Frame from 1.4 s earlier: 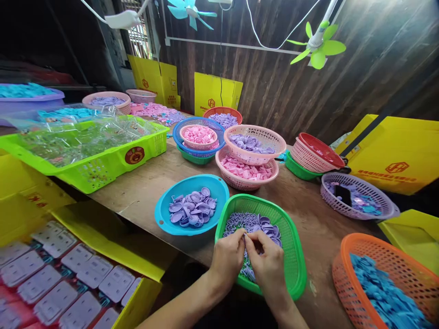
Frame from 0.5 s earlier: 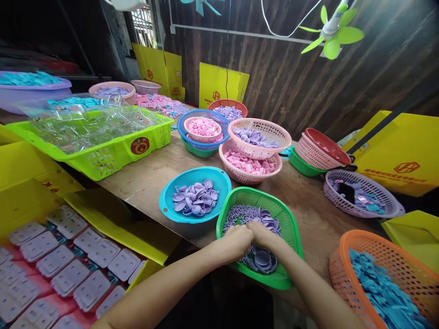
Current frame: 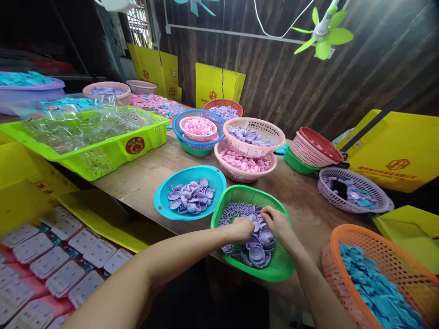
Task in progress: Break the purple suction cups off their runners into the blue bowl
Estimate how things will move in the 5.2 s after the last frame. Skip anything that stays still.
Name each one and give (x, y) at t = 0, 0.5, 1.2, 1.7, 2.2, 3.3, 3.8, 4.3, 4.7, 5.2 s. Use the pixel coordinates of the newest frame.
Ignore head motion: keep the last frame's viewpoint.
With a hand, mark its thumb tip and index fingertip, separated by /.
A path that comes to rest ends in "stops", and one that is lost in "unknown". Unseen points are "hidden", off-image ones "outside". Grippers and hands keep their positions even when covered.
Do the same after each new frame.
purple plastic cup: hidden (253, 224) (244, 224) (242, 221) (241, 221) hidden hidden hidden hidden hidden
left hand: (249, 239)/(248, 235) (245, 224)/(246, 221) (238, 225)/(244, 223) (239, 220)/(244, 224) (239, 221)/(243, 225) (203, 193)/(202, 178) (244, 229)/(246, 227) unknown
right hand: (262, 213)/(261, 217) (262, 224)/(258, 223) (253, 226)/(251, 222) (245, 222)/(245, 222) (244, 221)/(243, 222) (233, 243)/(228, 235) (252, 236)/(250, 240) (311, 244)/(310, 248) (255, 230)/(249, 227) (244, 224)/(240, 221)

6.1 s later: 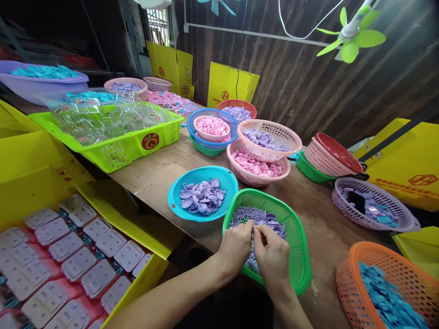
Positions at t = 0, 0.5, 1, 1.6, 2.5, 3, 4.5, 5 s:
purple plastic cup: hidden hidden hidden (267, 222) (256, 229) (254, 230) hidden hidden
left hand: (252, 231)/(253, 230) (220, 194)/(221, 179) (267, 229)/(271, 227) (263, 221)/(269, 221) (253, 229)/(257, 231) (251, 232)/(252, 232) unknown
right hand: (256, 229)/(251, 236) (246, 250)/(241, 243) (262, 246)/(257, 247) (328, 261)/(325, 261) (263, 230)/(259, 230) (259, 231)/(256, 237) (291, 242)/(290, 242) (274, 238)/(271, 239)

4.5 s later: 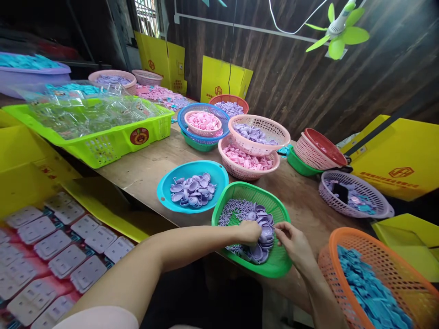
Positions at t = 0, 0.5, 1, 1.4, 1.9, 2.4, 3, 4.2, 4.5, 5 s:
purple plastic cup: hidden (249, 221) (241, 217) (241, 217) (231, 208) hidden hidden hidden hidden hidden
purple plastic cup: hidden hidden hidden hidden hidden hidden (264, 231) (243, 227) (244, 224) (242, 220)
right hand: (274, 229)/(274, 230) (258, 226)/(256, 227) (245, 218)/(243, 220) (245, 218)/(243, 222) (238, 211)/(235, 214) (241, 229)/(242, 231) (274, 224)/(273, 222) (250, 222)/(245, 220) (250, 220)/(251, 223) (246, 222)/(245, 222)

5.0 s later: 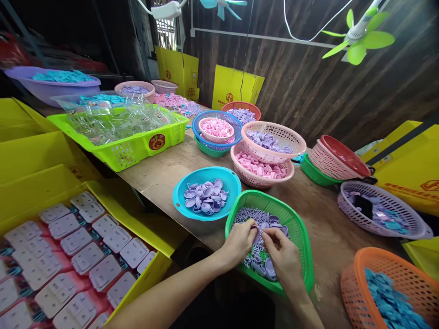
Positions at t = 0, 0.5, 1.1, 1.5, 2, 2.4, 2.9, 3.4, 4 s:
left hand: (257, 229)/(261, 232) (259, 229)/(264, 231) (255, 231)/(260, 227) (223, 193)/(224, 184) (261, 246)/(266, 250) (271, 266)/(270, 266) (273, 238)/(266, 235) (273, 234)/(271, 227) (261, 225)/(267, 227)
right hand: (264, 234)/(262, 234) (263, 232)/(261, 231) (259, 231)/(256, 234) (245, 243)/(240, 234) (264, 230)/(261, 235) (280, 227)/(277, 232) (282, 226)/(276, 227) (277, 226)/(270, 222) (271, 229)/(268, 227)

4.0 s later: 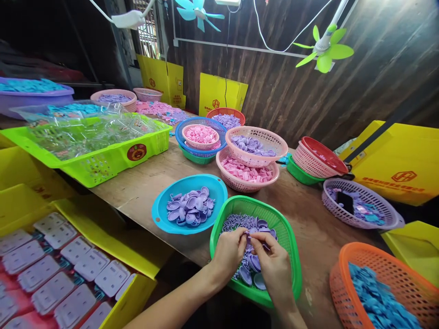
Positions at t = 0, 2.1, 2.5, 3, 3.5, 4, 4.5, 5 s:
purple plastic cup: hidden hidden hidden hidden (254, 248) (249, 239) (248, 238) (247, 236)
left hand: (245, 235)/(252, 236) (256, 266)/(252, 261) (252, 266)/(254, 264) (248, 263)/(250, 264) (250, 246)/(252, 246) (243, 234)/(247, 235) (245, 238)/(250, 237) (245, 238)/(248, 239)
right hand: (254, 238)/(251, 236) (266, 230)/(264, 232) (269, 234)/(267, 232) (272, 236)/(269, 241) (266, 244)/(261, 242) (263, 242)/(261, 236) (253, 242)/(250, 240) (252, 242)/(249, 242)

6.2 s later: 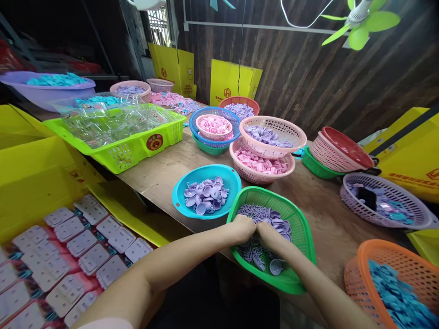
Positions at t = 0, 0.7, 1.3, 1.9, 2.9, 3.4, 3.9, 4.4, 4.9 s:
purple plastic cup: hidden hidden hidden hidden hidden (268, 238) (266, 225) (252, 217) (251, 217)
left hand: (250, 234)/(251, 234) (259, 229)/(265, 227) (259, 222)/(264, 223) (256, 224)/(259, 226) (257, 250)/(258, 252) (260, 253)/(260, 255) (270, 226)/(263, 240) (253, 214)/(260, 214) (256, 215)/(257, 218)

